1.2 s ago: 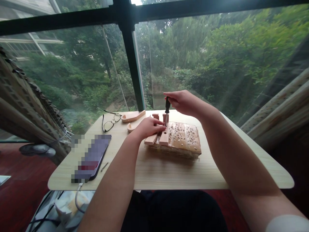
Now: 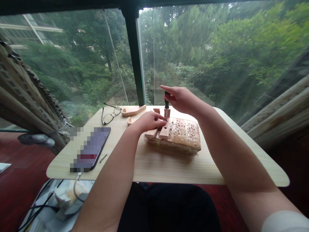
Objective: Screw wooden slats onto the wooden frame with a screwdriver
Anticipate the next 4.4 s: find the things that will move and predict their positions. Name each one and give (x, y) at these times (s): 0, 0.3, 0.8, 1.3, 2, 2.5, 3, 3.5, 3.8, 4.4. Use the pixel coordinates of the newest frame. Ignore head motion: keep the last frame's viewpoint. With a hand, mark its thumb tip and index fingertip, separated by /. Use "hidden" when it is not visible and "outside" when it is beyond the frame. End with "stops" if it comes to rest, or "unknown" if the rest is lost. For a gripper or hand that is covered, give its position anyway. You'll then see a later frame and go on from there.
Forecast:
right hand: (165, 95)/(160, 87) (168, 93)/(162, 88) (167, 95)/(161, 90) (166, 95)/(161, 91) (165, 99)/(163, 94) (169, 96)/(171, 98) (168, 94)/(165, 96) (168, 95)/(167, 97) (166, 95)/(172, 99) (163, 97)/(164, 96)

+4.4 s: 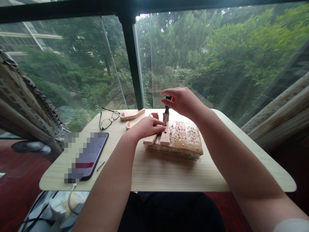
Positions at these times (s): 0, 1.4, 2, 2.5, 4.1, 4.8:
black-handled screwdriver: (167, 110) (166, 111) (167, 111) (169, 112) (170, 101) (158, 109)
left hand: (165, 128)/(165, 126) (165, 128)/(164, 125) (164, 128)/(164, 125) (165, 128)/(164, 125) (146, 112)/(150, 115) (143, 124)/(152, 117)
right hand: (161, 101)/(162, 100) (163, 103)/(166, 103) (162, 104)/(165, 103) (163, 101)/(170, 106) (170, 85)/(175, 94) (154, 97)/(159, 102)

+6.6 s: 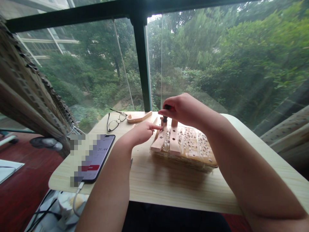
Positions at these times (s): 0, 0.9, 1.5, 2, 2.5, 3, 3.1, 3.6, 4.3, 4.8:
black-handled screwdriver: (165, 119) (164, 116) (165, 117) (170, 116) (162, 124) (161, 123) (162, 122) (170, 108) (193, 85) (193, 97)
left hand: (149, 133)/(161, 129) (149, 134)/(162, 130) (150, 134)/(162, 129) (151, 133)/(163, 129) (151, 133)/(164, 132) (151, 133)/(163, 130) (152, 133)/(163, 130) (158, 125)/(166, 122) (180, 137)/(179, 134) (176, 138)/(176, 135)
right hand: (159, 112)/(164, 114) (162, 106)/(158, 106) (163, 107)/(157, 104) (161, 105)/(169, 112) (154, 116)/(164, 121) (159, 115)/(152, 111) (159, 114)/(159, 115) (171, 92)/(183, 104) (203, 64)/(205, 79) (196, 79)/(202, 90)

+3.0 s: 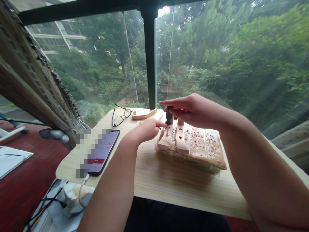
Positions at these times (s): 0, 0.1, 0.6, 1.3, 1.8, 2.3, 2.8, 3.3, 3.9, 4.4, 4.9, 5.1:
black-handled screwdriver: (168, 120) (170, 120) (180, 105) (207, 81) (205, 94) (200, 121) (190, 117) (186, 116) (190, 116) (201, 120) stops
left hand: (156, 131)/(168, 128) (157, 131)/(169, 128) (164, 123)/(172, 120) (188, 135)/(187, 132) (183, 137)/(183, 134) (182, 139)/(183, 137) (183, 138)/(182, 135) (181, 137)/(181, 136) (181, 138)/(182, 139) (181, 137)/(182, 140) (178, 137)/(182, 141) (174, 135)/(181, 140)
right hand: (167, 111)/(160, 107) (168, 111)/(167, 112) (182, 88)/(194, 101) (220, 57)/(221, 74) (211, 74)/(216, 86) (198, 107)/(209, 116) (191, 106)/(197, 113) (184, 103)/(190, 109) (190, 108)/(187, 105) (210, 111)/(208, 100) (211, 115)/(210, 104) (209, 115)/(211, 103)

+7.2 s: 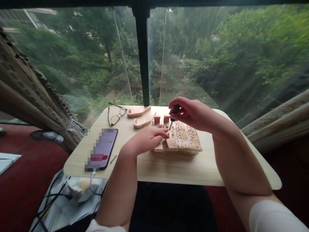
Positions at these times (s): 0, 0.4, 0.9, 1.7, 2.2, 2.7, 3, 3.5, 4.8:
black-handled screwdriver: (173, 118) (173, 121) (173, 122) (173, 121) (173, 121) (173, 121) (177, 121) (176, 122) (171, 124)

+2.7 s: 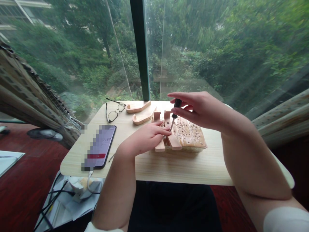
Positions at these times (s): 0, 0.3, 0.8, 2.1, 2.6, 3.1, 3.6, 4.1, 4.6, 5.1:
right hand: (175, 107)/(168, 100) (176, 105)/(177, 105) (177, 106)/(173, 103) (168, 111)/(167, 107) (170, 107)/(169, 103) (172, 109)/(171, 105) (172, 109)/(170, 106) (172, 107)/(167, 104) (172, 107)/(165, 103) (174, 108)/(166, 101)

